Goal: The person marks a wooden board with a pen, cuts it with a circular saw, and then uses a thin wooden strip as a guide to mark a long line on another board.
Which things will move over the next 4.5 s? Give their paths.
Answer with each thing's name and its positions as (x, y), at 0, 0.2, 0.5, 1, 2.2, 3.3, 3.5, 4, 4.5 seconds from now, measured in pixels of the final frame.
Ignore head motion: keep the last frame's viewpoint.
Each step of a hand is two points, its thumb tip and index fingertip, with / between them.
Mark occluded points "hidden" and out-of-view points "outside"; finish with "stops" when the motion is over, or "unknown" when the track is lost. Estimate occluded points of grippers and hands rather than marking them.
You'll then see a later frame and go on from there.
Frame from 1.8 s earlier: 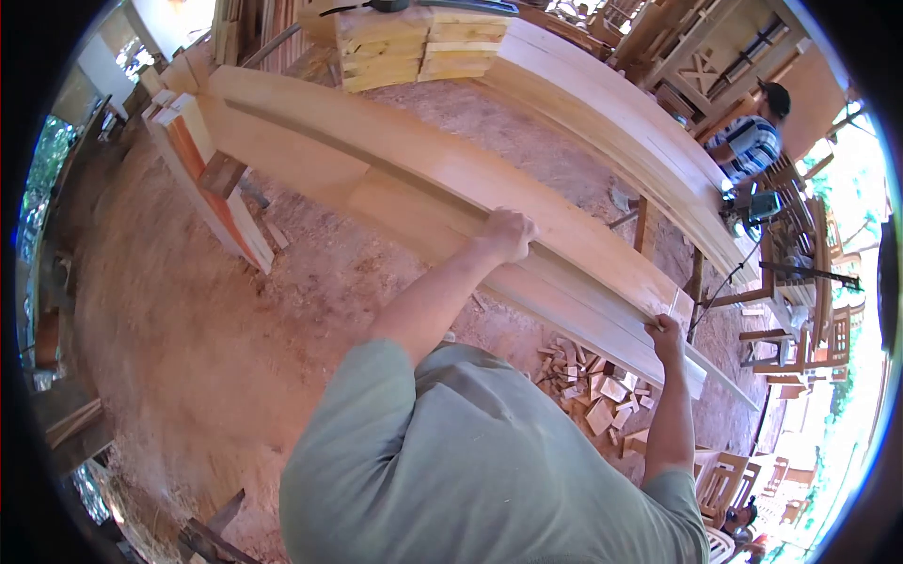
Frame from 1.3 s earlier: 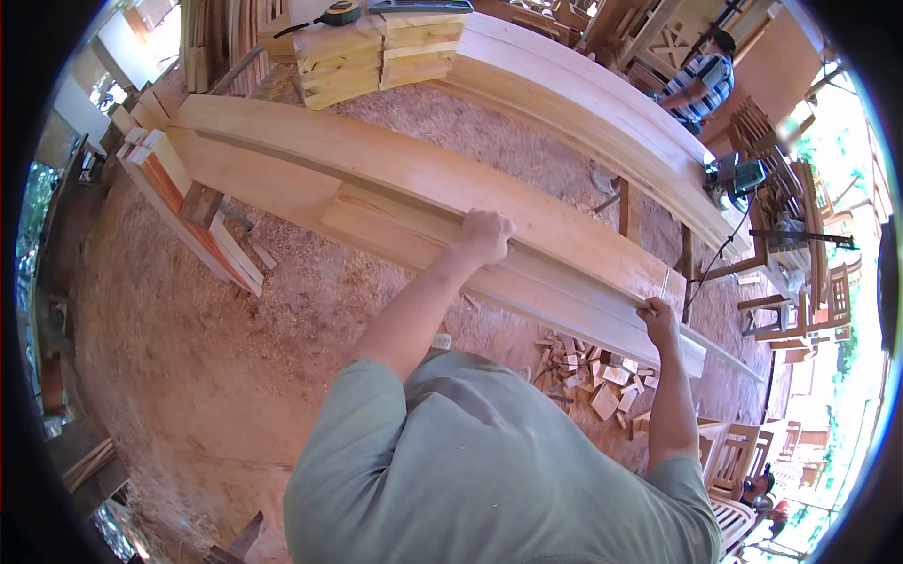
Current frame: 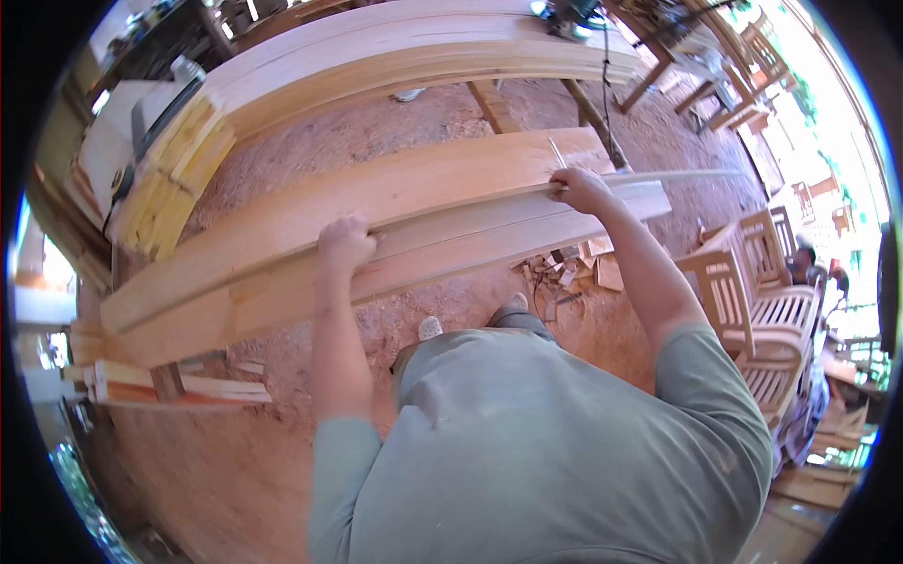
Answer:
long thin wooden strip: (427, 211) (431, 212) (431, 211) (509, 196) (546, 188) (500, 195) (501, 197) (504, 194) (508, 194)
pen with black cap: (559, 155) (557, 156) (551, 163) (544, 157) (610, 149) (621, 157) stops
left hand: (382, 236)/(365, 229) (377, 240)/(363, 230) (372, 241)/(356, 232) (482, 214)/(448, 207) (480, 213)/(452, 208) (365, 217)/(360, 230) stops
right hand: (556, 195)/(557, 185) (553, 198)/(553, 188) (553, 197)/(546, 192) (554, 197)/(546, 194) (616, 186)/(610, 183) stops

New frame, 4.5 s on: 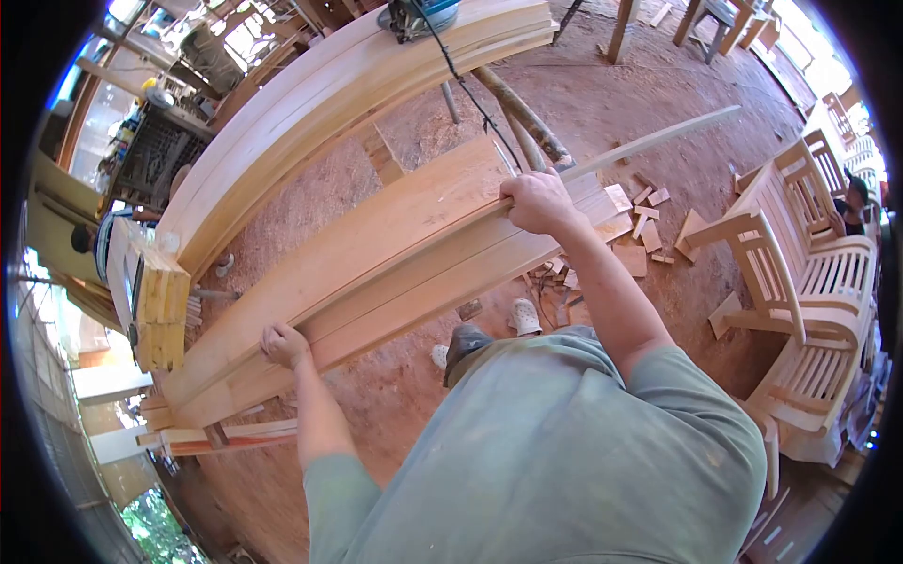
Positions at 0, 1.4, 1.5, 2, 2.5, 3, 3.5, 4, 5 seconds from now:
long thin wooden strip: (375, 271) (365, 278) (358, 282) (335, 296) (335, 295) (336, 296) (339, 293) (335, 296) (330, 290)
left hand: (274, 321)/(281, 328) (278, 322)/(285, 326) (279, 320)/(286, 325) (283, 319)/(291, 322) (283, 318)/(291, 321) (282, 317)/(291, 319) (282, 318)/(289, 320) (285, 317)/(287, 323) (297, 319)/(290, 317)
right hand: (519, 207)/(509, 202) (506, 206)/(509, 199) (505, 206)/(511, 198) (512, 209)/(518, 195) (519, 204)/(522, 192) (518, 204)/(521, 193) (518, 205)/(520, 193) (513, 207)/(511, 198) (522, 200)/(523, 189)

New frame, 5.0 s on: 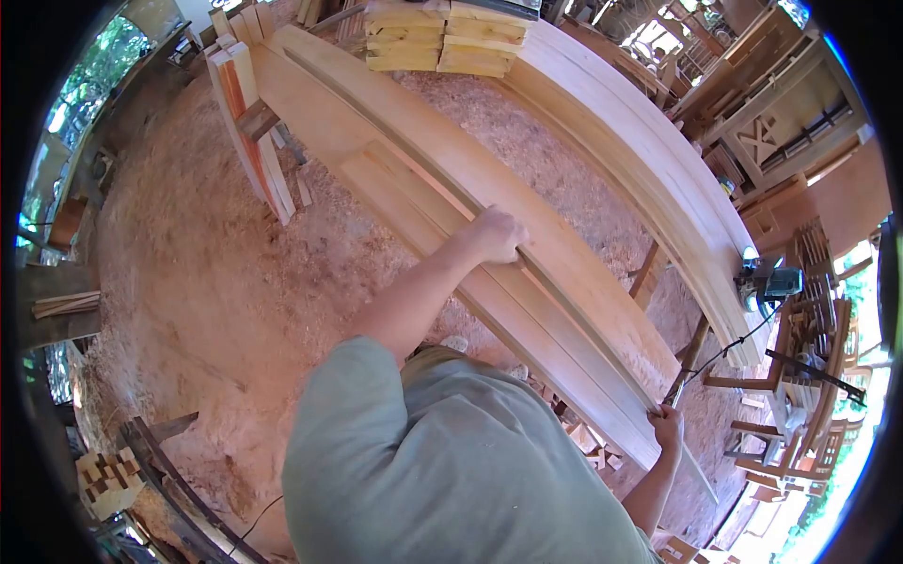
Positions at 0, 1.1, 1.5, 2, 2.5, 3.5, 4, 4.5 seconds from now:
long thin wooden strip: (542, 276) (533, 278) (548, 290) (549, 291) (547, 287) (513, 256) (519, 269) (546, 284)
pen with black cap: (676, 396) (642, 359) (641, 352) (645, 359) (648, 360) (649, 361) (639, 368) (643, 355)
left hand: (517, 257)/(513, 244) (521, 279)/(506, 254) (522, 277)/(506, 252) (524, 278)/(507, 253) (516, 275)/(504, 253) (486, 245)/(486, 230) (477, 235)/(478, 228) (480, 238)/(478, 233)
right hand: (649, 416)/(653, 411) (605, 364)/(615, 367) (599, 358)/(611, 365) (602, 360)/(616, 365) stops

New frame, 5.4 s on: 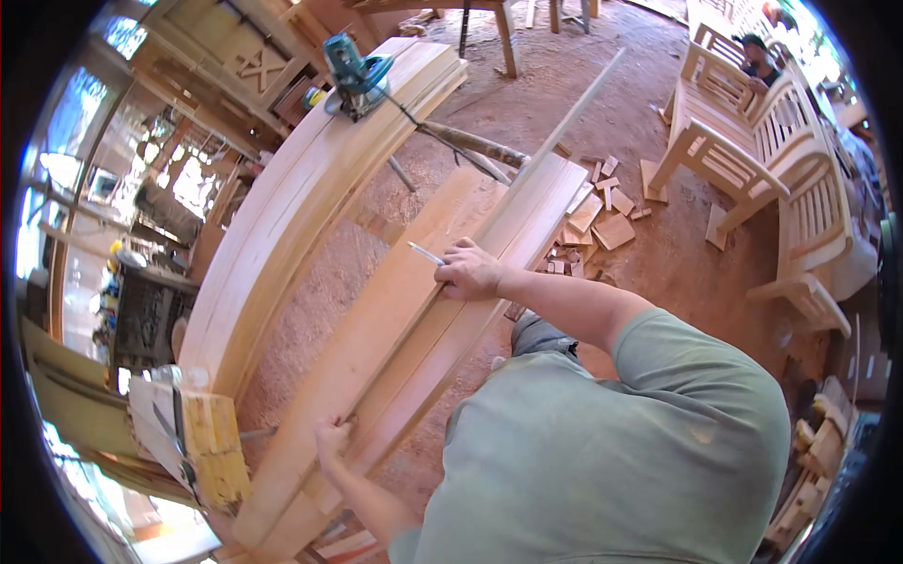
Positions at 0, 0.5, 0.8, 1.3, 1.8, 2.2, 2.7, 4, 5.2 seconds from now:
long thin wooden strip: (381, 367) (386, 361) (386, 363) (365, 402) (366, 396) (366, 394) (367, 396) (366, 395) (395, 355)
left hand: (353, 420)/(349, 416) (354, 420)/(352, 418) (354, 418)/(349, 414) (359, 424)/(349, 423) (360, 422)/(348, 421) (360, 419)/(342, 415) (360, 418)/(346, 420) (362, 419)/(348, 423) (409, 359)/(386, 370)

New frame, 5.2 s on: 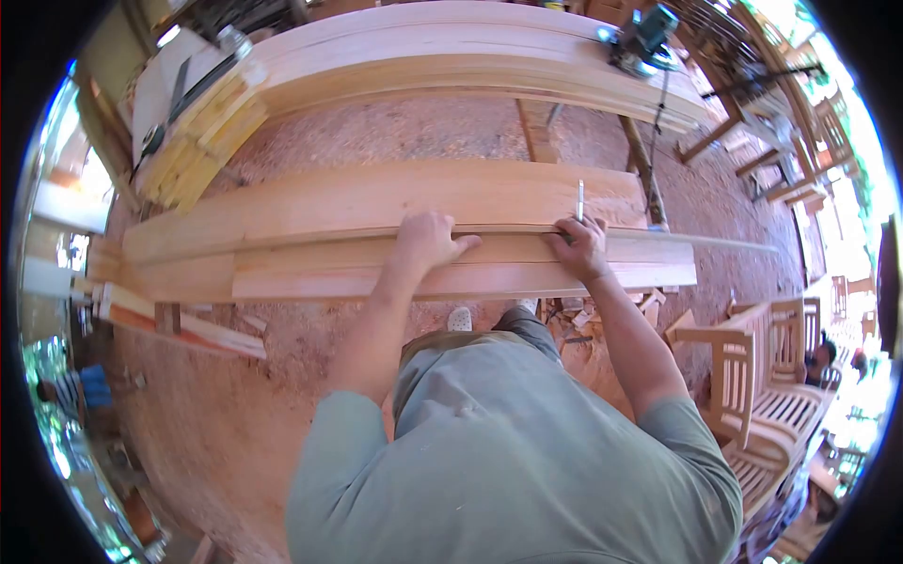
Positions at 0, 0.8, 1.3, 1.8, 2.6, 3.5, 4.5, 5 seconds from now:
long thin wooden strip: (466, 230) (495, 228) (517, 227) (507, 228) (487, 233) (502, 227) (486, 229) (476, 237)
pen with black cap: (580, 203) (603, 210) (701, 290) (709, 258) hidden (714, 288) (720, 276) (704, 265)
left hand: (477, 246)/(442, 233) (467, 215)/(451, 233) (441, 216)/(428, 229) (427, 215)/(414, 228) (446, 216)/(433, 225) (427, 212)/(416, 226) (415, 214)/(408, 227) (417, 215)/(410, 224)
right hand: (551, 234)/(559, 227) (568, 231)/(568, 223) (679, 277)/(709, 268) (708, 251)/(706, 253) (704, 251)/(690, 249) (705, 267)/(706, 255) (708, 260)/(703, 255) (687, 250)/(688, 248)

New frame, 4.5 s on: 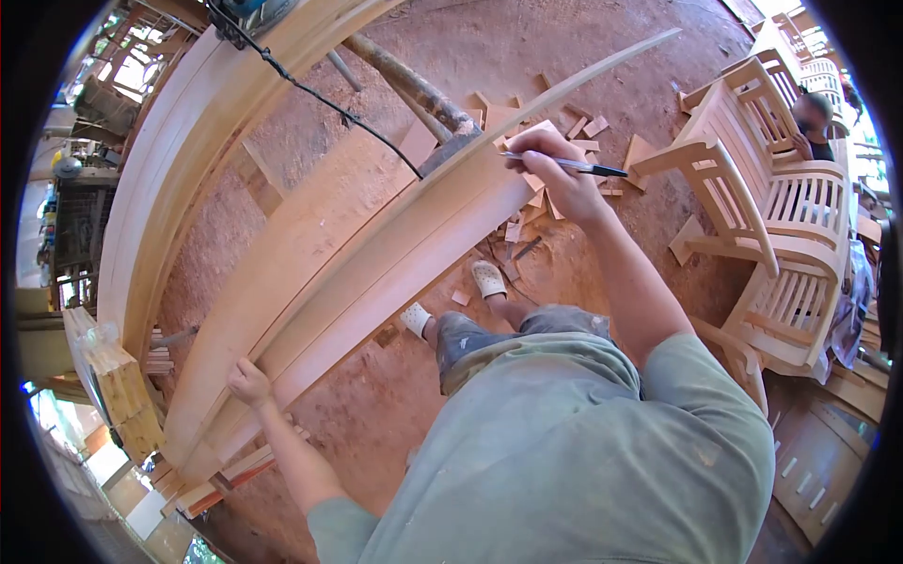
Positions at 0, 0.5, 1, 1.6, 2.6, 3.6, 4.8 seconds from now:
pen with black cap: (567, 164) (532, 162) (527, 166) stops
right hand: (527, 157)/(515, 154) (487, 164)/(488, 157) stops

